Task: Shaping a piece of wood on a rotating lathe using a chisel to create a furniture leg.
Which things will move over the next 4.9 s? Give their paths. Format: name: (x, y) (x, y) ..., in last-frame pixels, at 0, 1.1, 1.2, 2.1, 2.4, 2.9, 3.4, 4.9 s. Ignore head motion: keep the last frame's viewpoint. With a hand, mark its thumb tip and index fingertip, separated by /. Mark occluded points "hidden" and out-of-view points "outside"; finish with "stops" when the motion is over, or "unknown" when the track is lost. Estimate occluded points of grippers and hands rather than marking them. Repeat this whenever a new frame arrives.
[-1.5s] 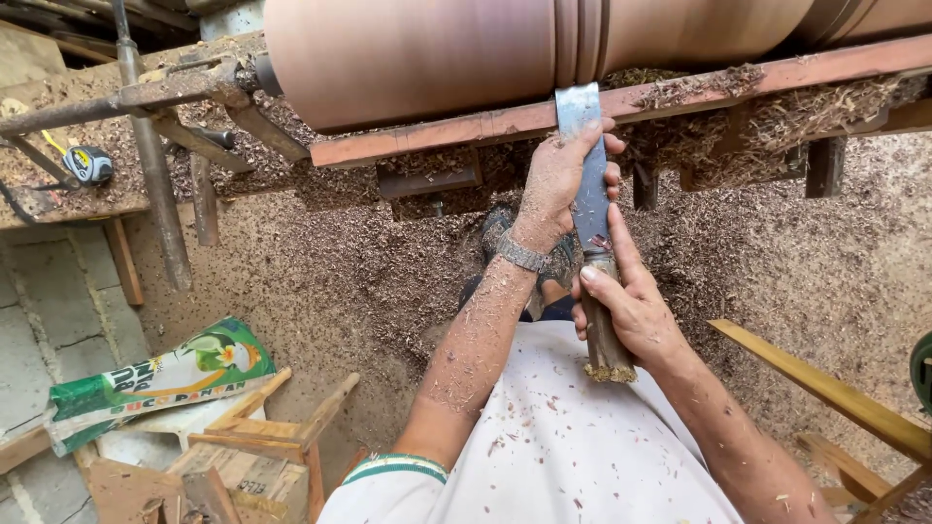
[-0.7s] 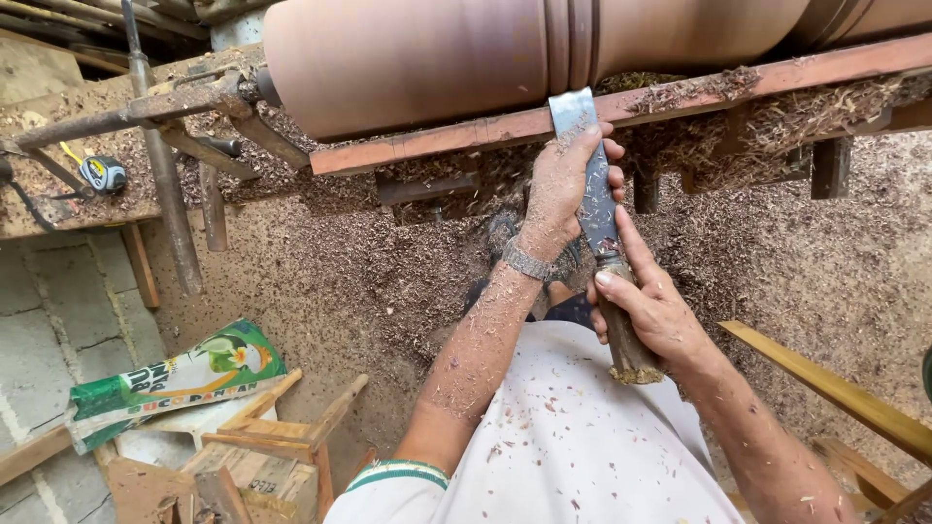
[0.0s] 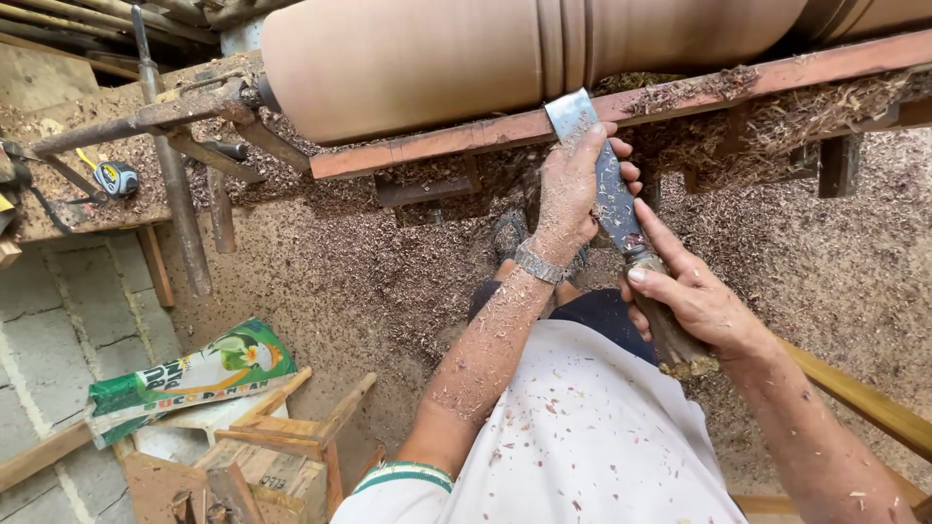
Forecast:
wide flat chisel with wooden handle: (626, 236) (663, 219) (666, 219) (694, 201) (663, 221) (575, 241) (575, 242) (607, 239)
left hand: (598, 128)/(614, 129) (609, 122)/(629, 128) (611, 122)/(631, 127) (623, 118)/(641, 126) (612, 131)/(629, 136) (571, 141)/(589, 146) (574, 139)/(590, 140) (580, 136)/(599, 139)
right hand: (635, 276)/(639, 202) (687, 259)/(670, 189) (691, 258)/(673, 188) (726, 234)/(691, 168) (688, 266)/(676, 199) (573, 289)/(597, 222) (571, 289)/(598, 221) (615, 284)/(623, 211)

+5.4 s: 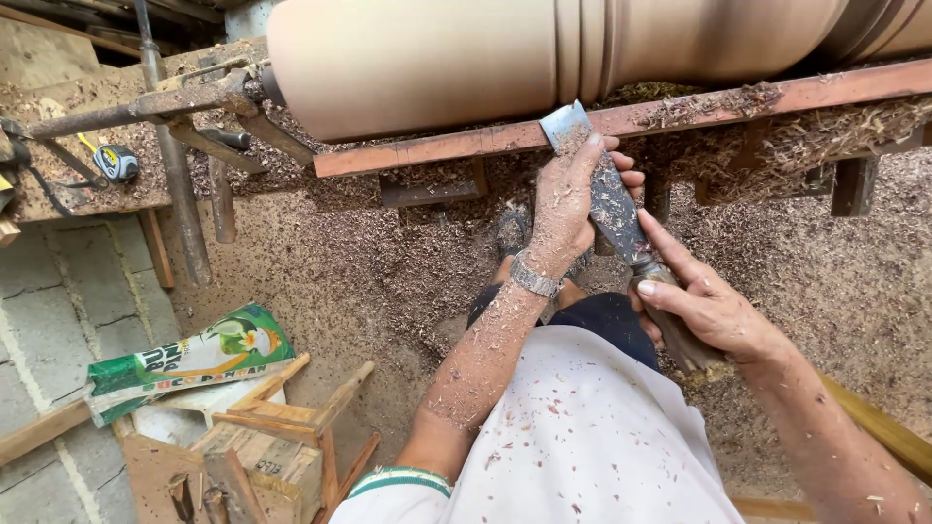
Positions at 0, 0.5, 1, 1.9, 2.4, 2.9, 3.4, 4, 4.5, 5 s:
wide flat chisel with wooden handle: (631, 242) (652, 238) (665, 230) (687, 218) (611, 262) (598, 249) (596, 248) (594, 245) (577, 243) (557, 243)
left hand: (593, 140)/(613, 144) (599, 134)/(623, 140) (599, 134)/(625, 140) (600, 133)/(630, 141) (535, 150)/(576, 151) (601, 140)/(615, 148) (595, 137)/(613, 135) (593, 136)/(613, 138) (586, 134)/(607, 133) (583, 136)/(603, 136)
right hand: (643, 287)/(644, 213) (672, 279)/(661, 204) (692, 269)/(671, 197) (709, 250)/(685, 184) (624, 324)/(625, 252) (584, 296)/(627, 229) (587, 291)/(621, 222) (585, 288)/(620, 222) (561, 285)/(604, 222) (536, 283)/(586, 226)

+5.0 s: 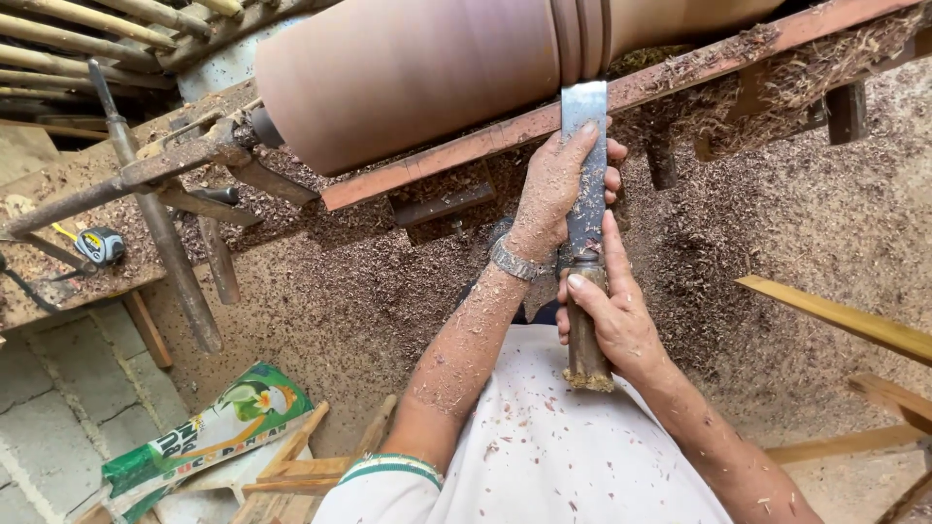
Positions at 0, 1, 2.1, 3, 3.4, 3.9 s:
wide flat chisel with wooden handle: (584, 237) (570, 236) (573, 225) (598, 242) (622, 252) (633, 253)
left hand: (590, 127)/(606, 123) (603, 131)/(623, 131) (621, 133)/(644, 134) (579, 173)/(598, 153) (599, 138)/(616, 138) (606, 134)/(623, 138)
right hand: (574, 281)/(610, 214) (545, 278)/(599, 225) (540, 264)/(605, 218) (599, 302)/(626, 234) (630, 290)/(641, 223) (646, 289)/(653, 219)

